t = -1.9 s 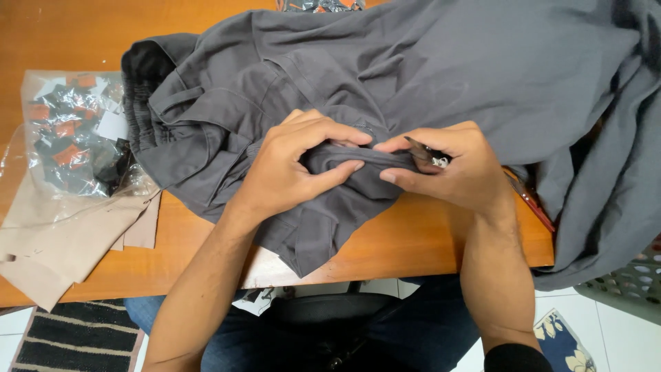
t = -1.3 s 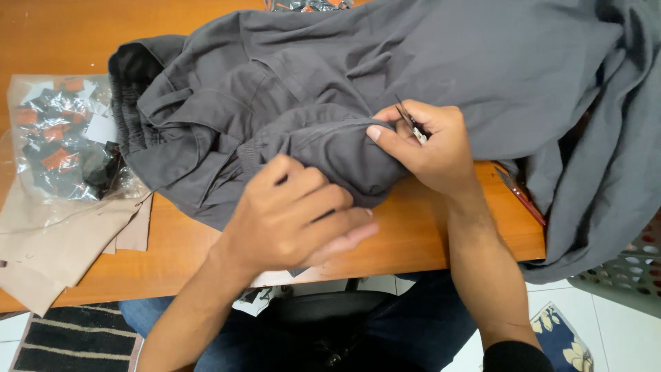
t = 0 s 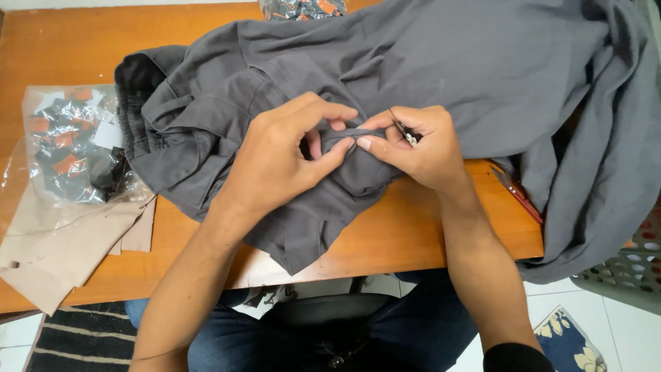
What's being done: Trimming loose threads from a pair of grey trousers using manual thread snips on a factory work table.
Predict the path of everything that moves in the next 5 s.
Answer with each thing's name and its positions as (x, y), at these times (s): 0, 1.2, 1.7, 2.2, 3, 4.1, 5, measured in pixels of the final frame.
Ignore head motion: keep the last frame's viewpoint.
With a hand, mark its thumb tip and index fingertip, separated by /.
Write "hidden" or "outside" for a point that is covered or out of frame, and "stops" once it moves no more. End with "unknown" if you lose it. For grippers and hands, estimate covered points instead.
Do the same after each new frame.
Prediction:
grey trousers: (390, 99) (370, 97) (371, 96) (376, 96) (372, 97) (367, 94) (367, 93)
black and white thread snips: (405, 131) (401, 146) (403, 146) (408, 150) (402, 153) (382, 159) (383, 157)
left hand: (347, 142)/(354, 120) (340, 155)/(340, 154) (324, 138)/(324, 138) (307, 165)/(298, 202) (355, 156)/(346, 151) (343, 153)/(337, 156) (343, 150)/(337, 152)
right hand: (362, 141)/(366, 133) (376, 158)/(368, 128) (379, 152)/(384, 144) (384, 158)/(386, 151) (368, 164)/(370, 154) (373, 154)/(382, 148) (372, 155)/(379, 150)

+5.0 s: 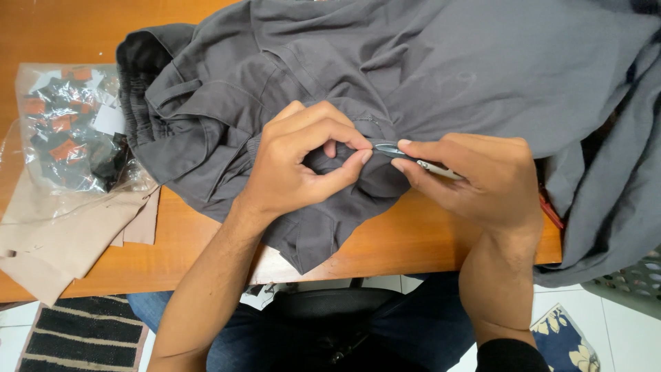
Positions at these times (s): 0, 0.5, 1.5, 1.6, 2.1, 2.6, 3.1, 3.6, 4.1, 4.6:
black and white thread snips: (411, 158) (451, 154) (432, 140) (432, 140) (426, 138) (424, 138) (425, 142) (438, 162) (417, 160) (420, 158)
left hand: (370, 150)/(364, 152) (374, 158)/(379, 138) (366, 141)/(365, 147) (363, 140)/(368, 146) (371, 157)/(369, 152) (370, 156)/(370, 155) (368, 153)/(365, 162) (367, 152)/(363, 159) stops
right hand: (399, 156)/(407, 150) (419, 151)/(431, 132) (389, 157)/(391, 152) (388, 157)/(390, 151) (391, 151)/(389, 151) (393, 148)/(388, 150) (393, 153)/(388, 154) (422, 155)/(427, 141) (410, 149)/(411, 138) (410, 150)/(412, 133)

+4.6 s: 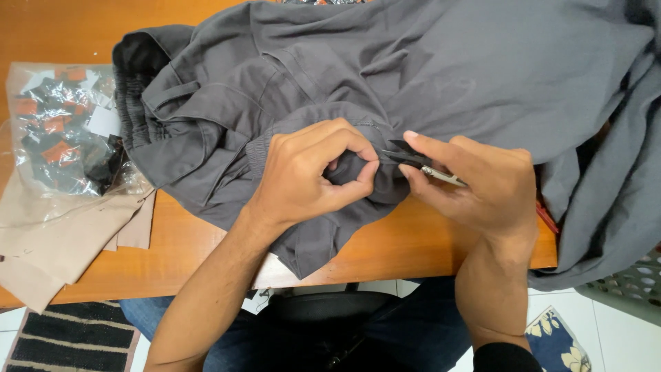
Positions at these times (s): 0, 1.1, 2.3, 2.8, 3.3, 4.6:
black and white thread snips: (421, 163) (428, 143) (433, 150) (433, 154) (449, 148) (416, 168)
left hand: (368, 157)/(366, 163) (371, 167)/(389, 155) (386, 167)/(389, 156) (383, 162)/(387, 167) (375, 161)/(378, 157) (371, 160)/(376, 157)
right hand: (411, 156)/(414, 139) (407, 160)/(405, 163) (410, 160)/(406, 162) (405, 163)/(405, 167) (423, 154)/(428, 129) (388, 168)/(398, 161)

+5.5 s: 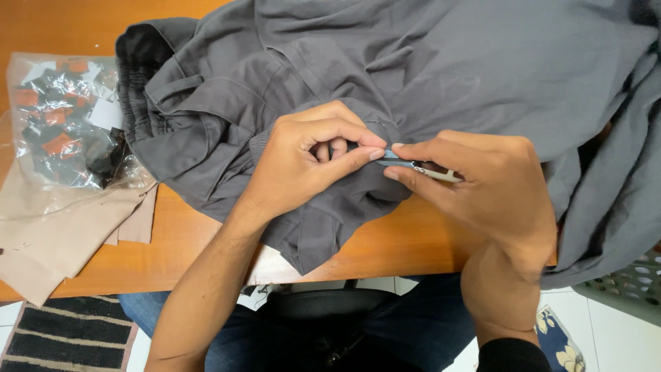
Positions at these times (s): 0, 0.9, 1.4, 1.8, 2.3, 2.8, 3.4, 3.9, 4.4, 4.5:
grey trousers: (404, 82) (407, 87) stops
black and white thread snips: (417, 163) (478, 112) (435, 135) (435, 136) (444, 141) (445, 139) (441, 132) (442, 130) (433, 136) (446, 142)
left hand: (378, 151)/(380, 149) (378, 364)/(349, 341) (384, 167)/(378, 163) (370, 150)/(374, 161) (378, 164)/(384, 143) (383, 159)/(386, 151) (384, 159)/(393, 130) (384, 157)/(392, 145) (382, 159)/(384, 154) (383, 160)/(386, 153)
right hand: (389, 167)/(400, 154) (457, 106)/(461, 91) (399, 155)/(408, 163) (401, 158)/(399, 157) (405, 164)/(404, 156) (406, 158)/(405, 151) (407, 149)/(404, 151) (408, 146)/(405, 149) (431, 140)/(411, 111) (422, 143)/(410, 128)

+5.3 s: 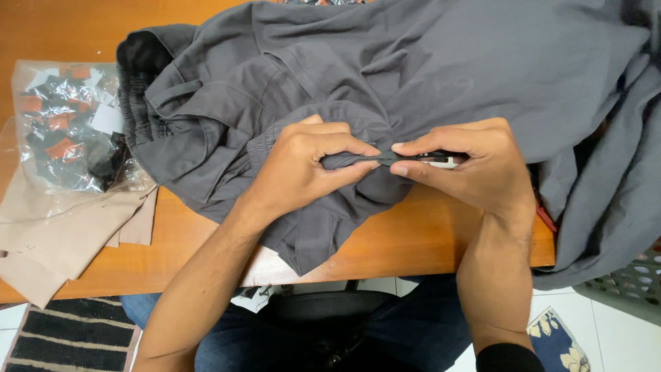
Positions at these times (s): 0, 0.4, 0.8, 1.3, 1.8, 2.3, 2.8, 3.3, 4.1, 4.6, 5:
black and white thread snips: (428, 158) (425, 158) (425, 158) (455, 138) (429, 135) (456, 114) (415, 158) (405, 159) (397, 158) (396, 160) (427, 156)
left hand: (374, 161)/(378, 158) (372, 161)/(376, 159) (374, 163)/(377, 159) (373, 156)/(375, 148) (338, 137)/(342, 127) (329, 128)/(330, 113) (348, 151)/(353, 143) (355, 156)/(359, 146) (359, 163)/(365, 157) stops
right hand: (395, 161)/(400, 155) (395, 161)/(399, 154) (393, 162)/(398, 156) (418, 174)/(419, 143) (397, 159)/(410, 145) (416, 126)/(434, 117) (378, 159)/(387, 131) (386, 152)/(390, 142) (384, 149)/(384, 153) (385, 151)/(385, 156) (396, 163)/(421, 135)

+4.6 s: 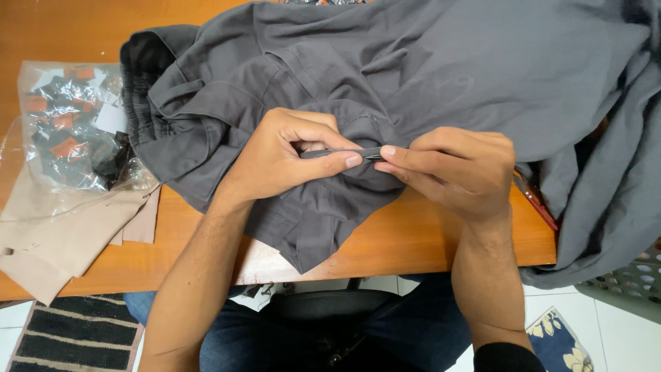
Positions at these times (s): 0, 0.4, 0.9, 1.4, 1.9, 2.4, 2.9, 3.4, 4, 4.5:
black and white thread snips: (396, 158) (427, 154) (402, 156) (397, 156) (405, 156) (396, 158) (395, 161) (394, 162) (433, 148) (431, 143)
left hand: (359, 160)/(364, 155) (357, 160)/(362, 156) (360, 160)/(365, 158) (359, 161)/(364, 159) (359, 160)/(364, 158) (359, 161)/(364, 159) (361, 163)/(366, 160) (360, 163)/(365, 161) (354, 150)/(358, 155) (348, 147)/(359, 107)
right hand: (385, 149)/(385, 154) (396, 161)/(421, 133) (385, 160)/(399, 149) (381, 159)/(394, 152) (389, 160)/(405, 150) (382, 162)/(391, 153) (380, 162)/(392, 156) (379, 166)/(391, 158) (392, 165)/(399, 150) (396, 141)/(397, 134)

